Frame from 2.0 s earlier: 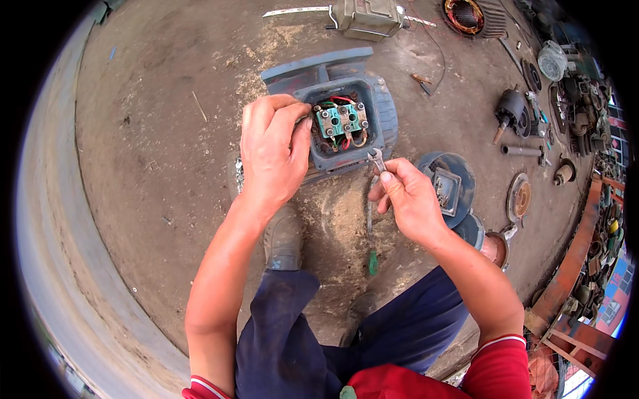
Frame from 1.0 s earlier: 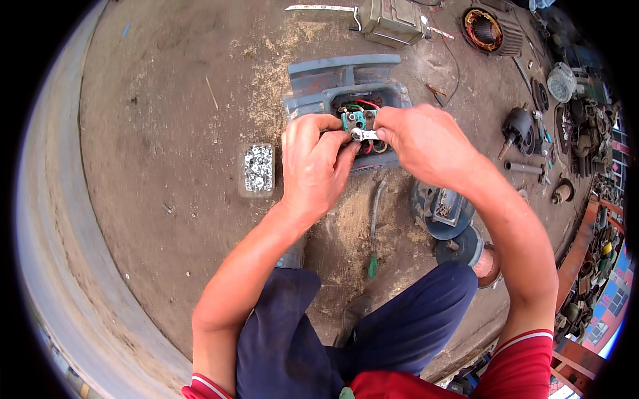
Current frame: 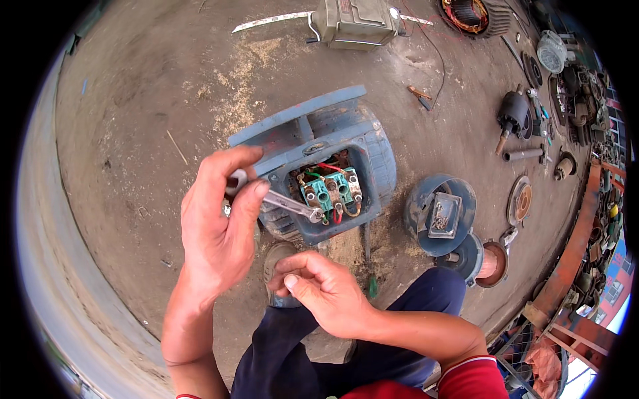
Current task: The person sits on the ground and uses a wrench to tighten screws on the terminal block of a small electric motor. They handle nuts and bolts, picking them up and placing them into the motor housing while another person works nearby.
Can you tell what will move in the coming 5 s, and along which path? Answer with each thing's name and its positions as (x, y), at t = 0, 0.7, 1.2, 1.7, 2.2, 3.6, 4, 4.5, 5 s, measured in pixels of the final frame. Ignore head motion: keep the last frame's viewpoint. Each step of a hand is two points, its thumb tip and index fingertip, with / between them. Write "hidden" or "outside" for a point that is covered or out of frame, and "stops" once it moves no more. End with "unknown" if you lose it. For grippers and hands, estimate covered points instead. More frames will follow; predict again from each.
silver open-end wrench: (275, 199) (329, 234) (353, 197) (376, 160) (337, 234) (353, 303) (348, 301) (346, 303) (348, 308)
left hand: (263, 186)/(257, 159) (337, 286)/(342, 277) (297, 284)/(299, 275) (236, 223)/(233, 213) (234, 215)/(237, 208) (220, 222)/(219, 217) (235, 222)/(235, 222) (233, 219)/(234, 216) (325, 184)/(330, 176)
right hand: (288, 277)/(279, 270) (368, 242)/(352, 225) (286, 213)/(233, 197) (386, 137)/(395, 125) (334, 259)/(331, 249) (341, 316)/(335, 311) (338, 314)/(332, 309) (336, 315)/(331, 312) (340, 319)/(334, 315)

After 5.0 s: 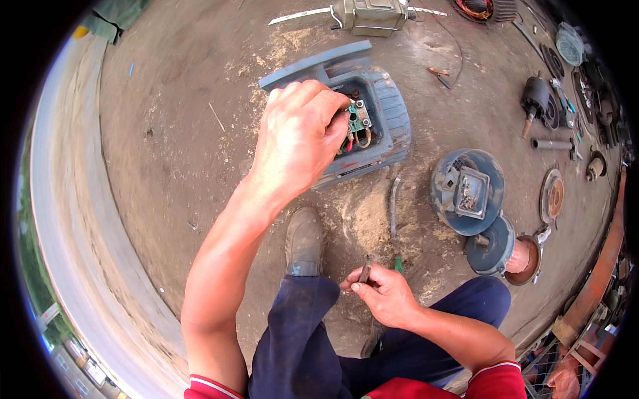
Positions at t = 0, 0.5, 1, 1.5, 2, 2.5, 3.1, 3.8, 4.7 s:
silver open-end wrench: (364, 273) (368, 275) (364, 278) (363, 276) (362, 277) (359, 277) (370, 250) (366, 148) (299, 164)
left hand: (337, 114)/(341, 104) (339, 115)/(335, 105) (341, 112)/(337, 106) (336, 116)/(341, 106) (337, 114)/(336, 107) (337, 115)/(333, 105) (338, 113)/(343, 104) (316, 150)/(318, 140) (227, 150)/(224, 140)
right hand: (355, 285)/(348, 281) (358, 288)/(352, 283) (354, 290)/(348, 285) (353, 289)/(348, 284) (354, 289)/(348, 285) (350, 289)/(344, 285) (368, 262)/(359, 253) (375, 150)/(380, 156) (284, 168)/(278, 168)

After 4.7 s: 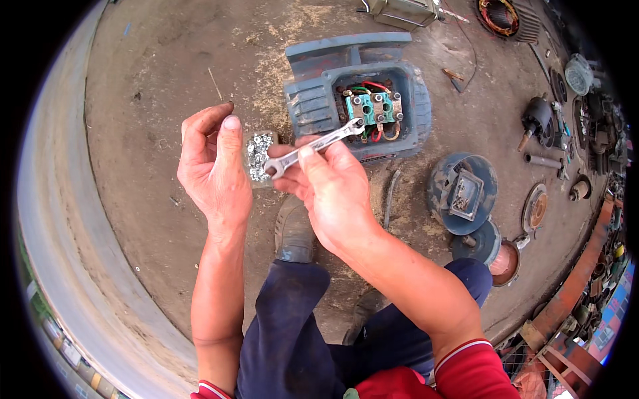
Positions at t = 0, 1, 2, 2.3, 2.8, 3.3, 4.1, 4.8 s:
silver open-end wrench: (315, 148) (389, 152) (384, 104) (401, 148) (344, 170) (392, 129) (393, 124) (406, 131)
left hand: (236, 122)/(234, 110) (281, 127)/(276, 116) (410, 289)/(390, 286) (413, 354)/(404, 351) (403, 347)/(400, 337) (387, 287)/(385, 267) (351, 149)/(351, 128) (356, 145)/(367, 124)
right hand: (298, 149)/(290, 149) (392, 158)/(393, 167) (403, 89)/(412, 89) (401, 147)/(399, 159) (338, 176)/(331, 179) (405, 129)/(411, 140) (405, 124)/(413, 128) (419, 136)/(424, 143)

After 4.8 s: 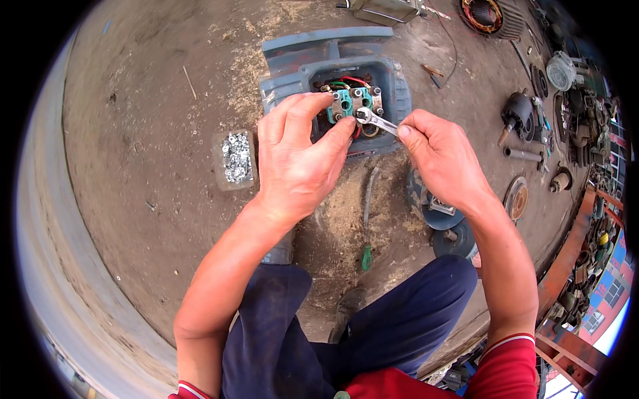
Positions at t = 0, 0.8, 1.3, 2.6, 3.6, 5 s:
silver open-end wrench: (389, 127) (376, 132) (366, 120) (339, 142) (356, 128) (348, 138)
left hand: (337, 141)/(350, 119) (306, 146)/(319, 120) (314, 142)/(332, 112) (309, 152)/(321, 126) (319, 154)/(335, 122) (312, 102)/(318, 93)
right hand: (402, 132)/(408, 139) (380, 139)/(372, 146) (380, 128)/(380, 137) (346, 151)/(345, 155) (365, 131)/(366, 143) (360, 148)/(357, 146)

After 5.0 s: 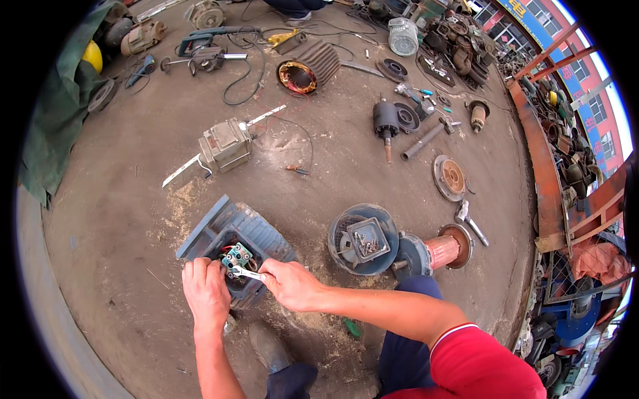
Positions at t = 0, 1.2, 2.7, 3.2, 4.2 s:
silver open-end wrench: (253, 274) (247, 258) (201, 276) (197, 261) (191, 231)
left hand: (219, 270)/(217, 265) (229, 271)/(223, 261) (180, 283)/(175, 274) (272, 253)/(270, 250) (201, 303)/(199, 292)
right hand: (261, 276)/(263, 274) (255, 257)/(259, 257) (209, 292)/(204, 291) (294, 230)/(287, 224) (193, 245)/(181, 217)

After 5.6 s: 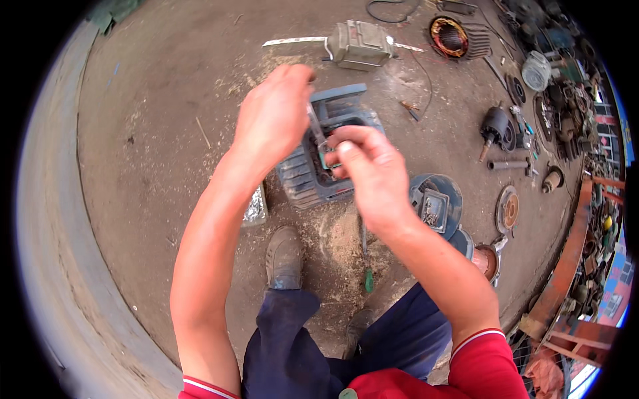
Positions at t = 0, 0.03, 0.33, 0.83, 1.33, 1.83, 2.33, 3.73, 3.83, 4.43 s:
silver open-end wrench: (316, 125) (319, 127) (351, 148) (341, 178) (349, 154) (357, 128) (366, 148) (363, 147) (360, 146) (326, 187)
left hand: (307, 91)/(308, 77) (321, 86)/(321, 71) (403, 168)/(402, 156) (350, 227)/(358, 213) (282, 207)/(291, 195) (303, 173)/(305, 155) (315, 157)/(319, 142) (322, 160)/(320, 150) (322, 160)/(321, 150) (252, 151)/(243, 135)
right hand: (342, 143)/(335, 134) (363, 133)/(357, 123) (424, 143)/(419, 130) (357, 183)/(338, 171) (316, 178)/(311, 174) (364, 108)/(370, 113) (382, 144)/(385, 155) (385, 148)/(385, 146) (380, 142)/(378, 140) (325, 197)/(315, 200)

